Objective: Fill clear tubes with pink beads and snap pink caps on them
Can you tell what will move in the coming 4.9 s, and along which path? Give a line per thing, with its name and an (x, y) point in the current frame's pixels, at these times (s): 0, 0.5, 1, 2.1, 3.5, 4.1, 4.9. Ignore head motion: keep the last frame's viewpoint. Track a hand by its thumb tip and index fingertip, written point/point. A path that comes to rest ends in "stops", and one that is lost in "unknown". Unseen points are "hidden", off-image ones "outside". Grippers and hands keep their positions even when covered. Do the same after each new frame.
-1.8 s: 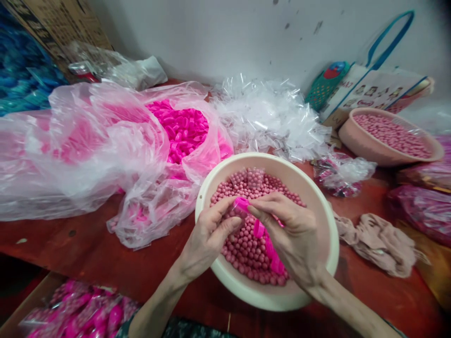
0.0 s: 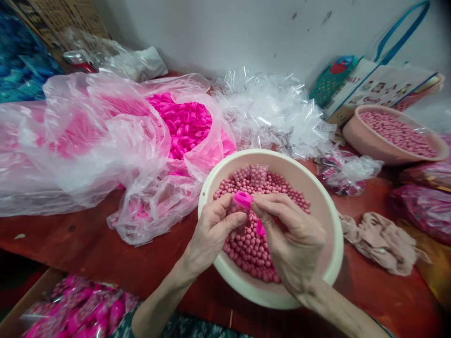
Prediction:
clear tube of pink beads: (239, 212) (241, 214) (242, 217) (238, 217) (238, 218) (235, 221) (232, 217)
bright pink cap: (243, 199) (248, 202) (250, 208) (242, 203) (243, 205) (239, 204) (235, 197)
left hand: (249, 213)/(249, 213) (249, 217)/(253, 218) (250, 220)/(256, 220) (243, 211)/(243, 192) (243, 212)/(241, 193) (239, 212)/(240, 190) (234, 206)/(231, 184)
right hand: (259, 207)/(250, 202) (260, 208)/(247, 203) (266, 225)/(246, 209) (237, 233)/(242, 199) (232, 234)/(234, 199) (223, 233)/(234, 205) (228, 228)/(236, 194)

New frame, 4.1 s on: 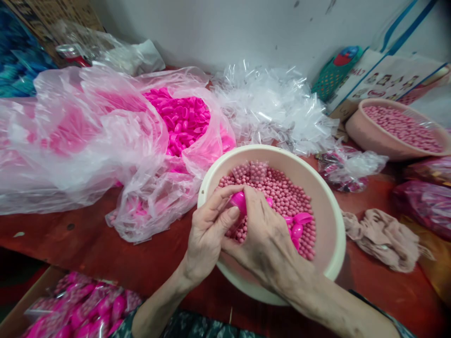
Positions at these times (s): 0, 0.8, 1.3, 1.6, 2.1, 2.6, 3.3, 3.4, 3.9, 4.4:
clear tube of pink beads: (234, 219) (231, 214) (236, 222) (235, 218) (178, 232) (173, 222) stops
bright pink cap: (238, 201) (234, 194) (237, 203) (241, 198) (179, 214) (184, 211) hidden hidden hidden hidden
clear tube of pink beads: (259, 172) (259, 172) (259, 172) (259, 172) (259, 172) (261, 172) (249, 201) (246, 201) (249, 203) (254, 208)
bright pink cap: hidden hidden hidden hidden (271, 206) (271, 206) (271, 206) (270, 215) (279, 190) (267, 200)
left hand: (238, 209)/(239, 187) (233, 203)/(230, 180) (246, 215)/(242, 199) (235, 201)/(238, 185) (185, 221)/(180, 205) (182, 221)/(185, 208) (256, 206)/(257, 199) (251, 204)/(251, 197) (254, 207)/(255, 198) (259, 213)/(264, 206)
right hand: (221, 230)/(233, 202) (227, 226)/(235, 191) (226, 230)/(242, 220) (224, 232)/(238, 209) (270, 183)/(269, 165) (266, 175)/(267, 177) (275, 205)/(269, 206) (275, 215)/(266, 216) (279, 198)/(272, 195) (281, 200)/(265, 193)

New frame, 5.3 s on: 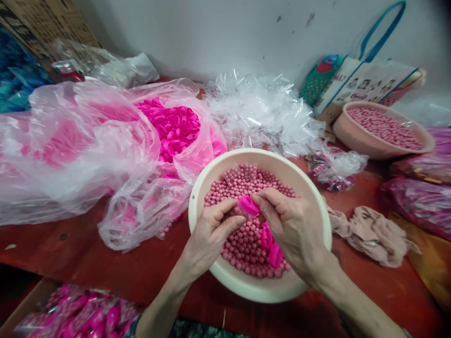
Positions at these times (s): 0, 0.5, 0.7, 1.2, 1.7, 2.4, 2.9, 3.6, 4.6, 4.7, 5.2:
clear tube of pink beads: (238, 213) (235, 217) (233, 218) (237, 220) (239, 218) (239, 222) (245, 224) (239, 221) (232, 224) (232, 223) (235, 219)
bright pink cap: (249, 206) (247, 211) (246, 213) (250, 213) (246, 209) (248, 218) (256, 219) (249, 215) (236, 208) (236, 207) (242, 208)
left hand: (247, 216)/(252, 211) (250, 219)/(248, 223) (250, 222)/(247, 224) (251, 228)/(252, 218) (250, 226)/(249, 226) (246, 228)/(254, 228) (250, 229)/(257, 228) (252, 229)/(253, 228) (240, 214)/(246, 203) (240, 211)/(244, 200) (242, 211)/(241, 189)
right hand: (259, 197)/(260, 212) (260, 204)/(259, 216) (253, 208)/(256, 222) (259, 223)/(243, 212) (259, 221)/(241, 208) (266, 227)/(244, 209) (260, 227)/(251, 210) (266, 230)/(245, 212) (238, 223)/(243, 229) (233, 228)/(239, 221) (242, 218)/(245, 189)

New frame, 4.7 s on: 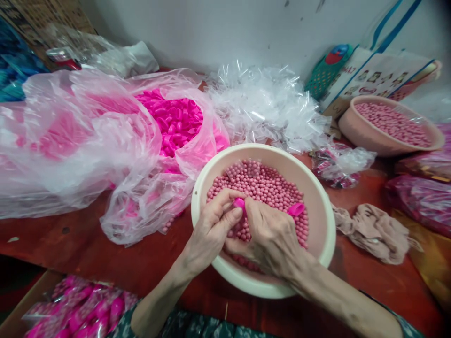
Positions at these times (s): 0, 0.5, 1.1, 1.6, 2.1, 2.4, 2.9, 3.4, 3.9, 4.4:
clear tube of pink beads: (236, 221) (239, 216) (233, 222) (235, 218) (231, 222) (227, 214) (176, 223) (177, 218) (175, 220) (174, 222)
bright pink cap: (240, 204) (246, 205) (236, 202) (238, 197) (235, 200) (232, 193) (186, 214) stops
clear tube of pink beads: (252, 169) (252, 169) (252, 169) (252, 169) (252, 169) (252, 169) (252, 169) (252, 169) (256, 170) (250, 203)
left hand: (244, 208)/(248, 196) (246, 208)/(245, 186) (239, 208)/(240, 186) (240, 205)/(242, 186) (240, 205)/(240, 193) (230, 205)/(226, 184) (186, 219)/(189, 209) (183, 214)/(187, 203) (196, 212)/(201, 202) (255, 210)/(255, 198)
right hand: (236, 225)/(242, 218) (246, 215)/(249, 185) (232, 218)/(236, 213) (229, 224)/(237, 208) (230, 218)/(240, 216) (233, 228)/(243, 190) (286, 207)/(285, 212) (270, 194)/(269, 176) (265, 174)/(264, 177) (265, 210)/(265, 213)

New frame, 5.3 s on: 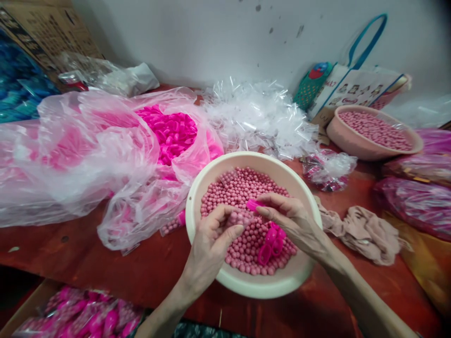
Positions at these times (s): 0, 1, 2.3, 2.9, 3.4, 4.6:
clear tube of pink beads: (240, 218) (233, 225) (226, 224) (227, 222) (229, 224) (231, 225)
bright pink cap: (252, 206) (243, 217) (235, 215) (234, 211) (236, 212) (238, 212)
left hand: (243, 223)/(244, 216) (243, 232)/(247, 220) (236, 224)/(240, 218) (233, 219)/(235, 216) (232, 217)/(234, 218) (236, 218)/(238, 202)
right hand: (258, 211)/(251, 206) (257, 221)/(249, 219) (248, 223)/(241, 217) (249, 223)/(237, 214) (252, 226)/(236, 212) (228, 236)/(235, 221)

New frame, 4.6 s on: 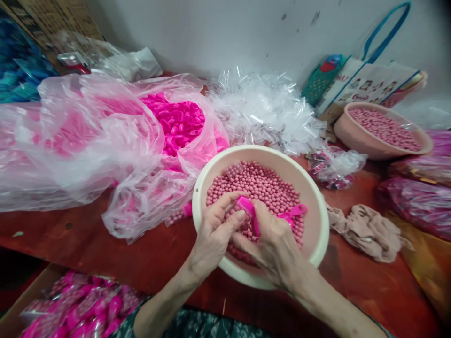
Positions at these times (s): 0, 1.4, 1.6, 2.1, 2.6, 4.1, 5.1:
clear tube of pink beads: (240, 218) (240, 220) (239, 220) (237, 222) (236, 223) (174, 225) (174, 225)
bright pink cap: (246, 205) (246, 205) (247, 207) (242, 206) (242, 208) hidden (191, 218)
bright pink cap: hidden hidden hidden hidden hidden (280, 230) (270, 209)
left hand: (246, 210)/(247, 195) (243, 211)/(245, 190) (242, 214)/(241, 188) (241, 211)/(243, 188) (244, 214)/(245, 198) (224, 218)/(224, 191) (252, 212)/(254, 198)
right hand: (236, 229)/(242, 214) (266, 206)/(266, 193) (238, 237)/(240, 195) (237, 228)/(234, 197) (234, 232)/(242, 217) (243, 204)/(244, 205) (269, 219)/(272, 222)

